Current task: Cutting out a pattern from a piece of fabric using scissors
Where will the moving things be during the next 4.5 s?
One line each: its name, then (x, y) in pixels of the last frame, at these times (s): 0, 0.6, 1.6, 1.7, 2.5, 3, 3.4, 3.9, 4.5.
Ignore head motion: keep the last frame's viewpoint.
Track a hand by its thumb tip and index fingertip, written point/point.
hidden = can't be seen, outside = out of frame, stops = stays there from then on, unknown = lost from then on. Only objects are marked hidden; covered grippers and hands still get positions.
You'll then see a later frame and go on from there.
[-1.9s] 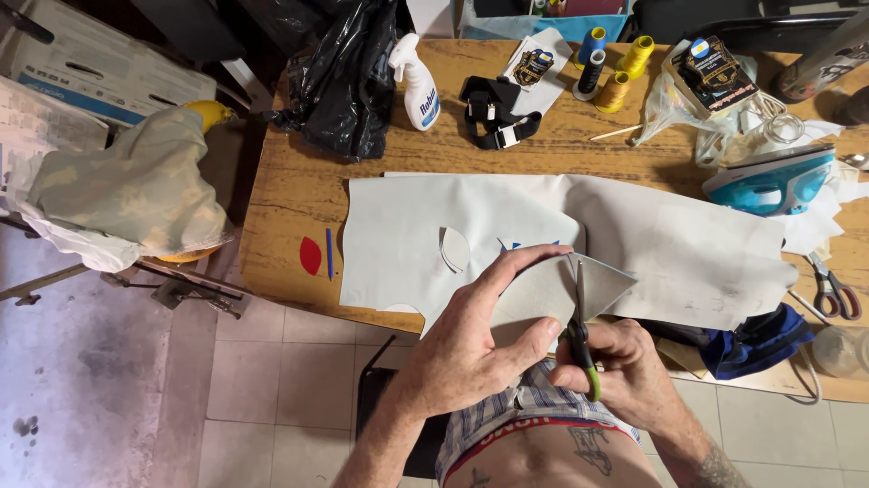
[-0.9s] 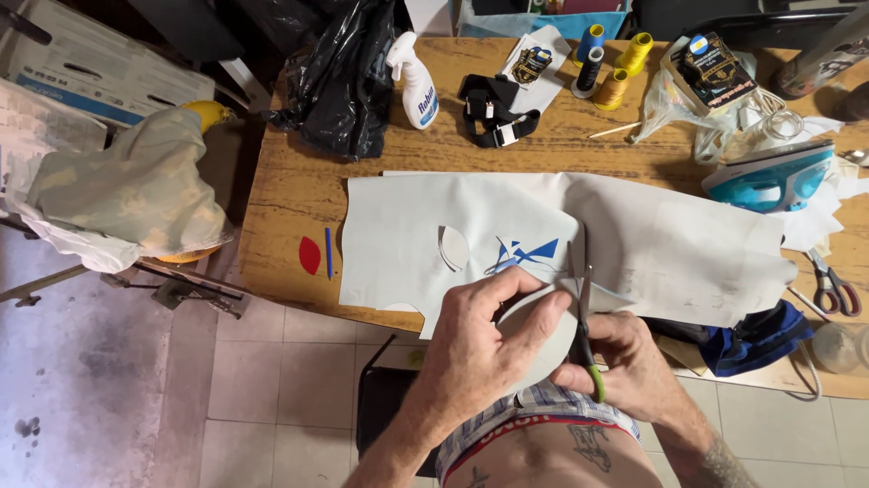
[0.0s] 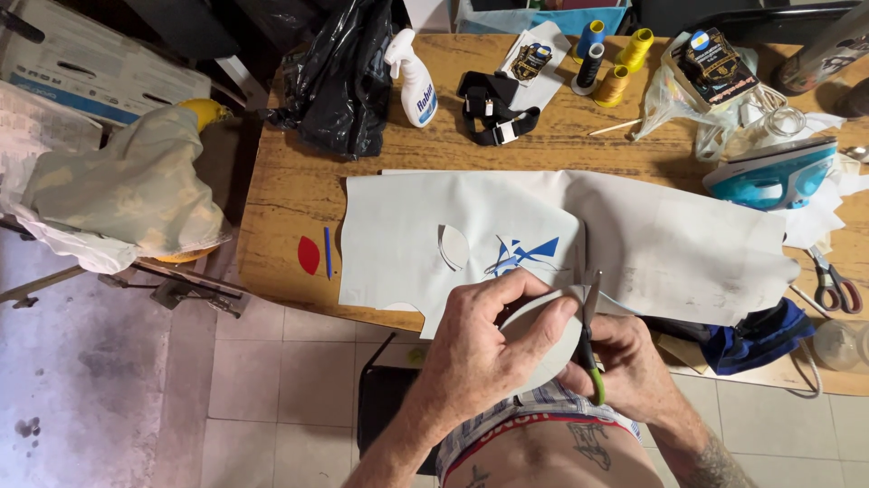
green-handled scissors: (585, 336) (586, 332) (592, 308) (592, 298) (568, 289) (554, 296) (499, 301) (403, 290) (393, 262)
leaf-shaped fabric piece: (542, 339) (543, 336) (550, 311) (551, 301) (471, 294) (455, 249) (455, 249) (455, 249) hidden
left hand: (570, 308)/(546, 321) (567, 305)/(547, 316) (576, 277)/(556, 292) (576, 268)/(557, 283) (475, 291)/(465, 279) (528, 296)/(526, 286) (519, 334)/(520, 301) (432, 300)/(424, 303) (470, 254)/(443, 246)
right hand: (550, 369)/(564, 370) (549, 366)/(565, 369) (557, 349)/(571, 352) (559, 339)/(568, 345) (564, 320)/(573, 322) (554, 328)/(560, 336) (510, 339)/(501, 332) (523, 319)/(521, 312) (546, 363)/(545, 358)

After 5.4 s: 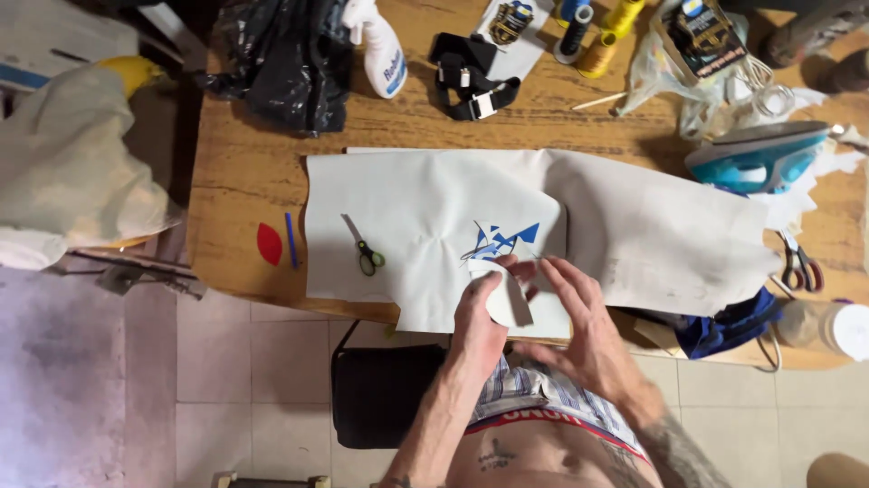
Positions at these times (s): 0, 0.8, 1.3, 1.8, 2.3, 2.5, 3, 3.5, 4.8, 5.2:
stack of white and blue leaf-shaped cutouts: (502, 294) (557, 336) (564, 340) (582, 357) (587, 375) (594, 368) (585, 352) (615, 367) (660, 392) (624, 372)
left hand: (505, 279)/(519, 259) (566, 341)/(570, 289) (573, 348)/(552, 273) (602, 350)/(568, 276) (564, 349)/(602, 322) (568, 345)/(603, 320) (541, 320)/(585, 288) (578, 342)/(619, 307) (664, 397)/(640, 326) (616, 386)/(593, 318)
right hand: (515, 349)/(537, 264) (542, 381)/(562, 274) (547, 384)/(558, 298) (582, 351)/(568, 322) (598, 343)/(586, 319) (603, 343)/(595, 313) (589, 436)/(596, 315) (601, 414)/(604, 337) (645, 380)/(632, 338) (631, 332)/(622, 305)

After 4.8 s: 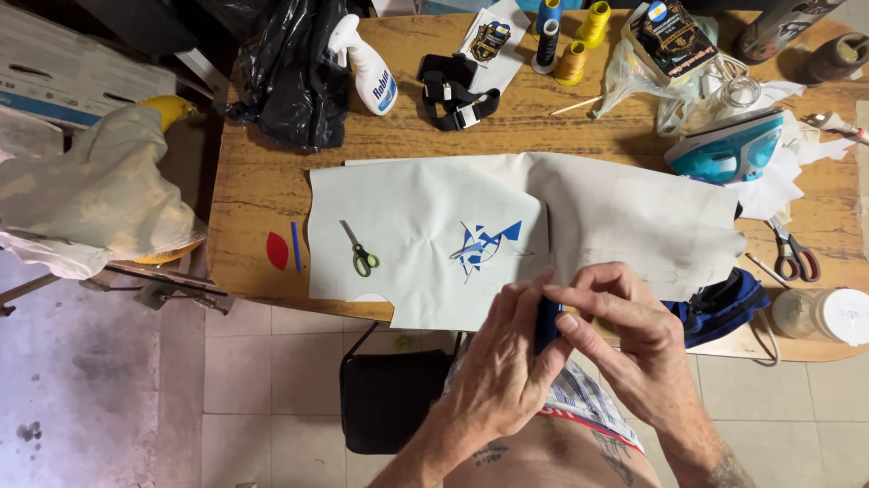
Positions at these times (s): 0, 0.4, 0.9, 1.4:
stack of white and blue leaf-shaped cutouts: (547, 323) (531, 316) (540, 360) (536, 310)
left hand: (569, 338)/(556, 281) (531, 332)/(521, 279) (511, 348)/(566, 333) (544, 347)/(536, 304)
right hand: (558, 327)/(546, 291) (563, 295)/(555, 271) (561, 315)/(545, 297) (547, 334)/(544, 270)

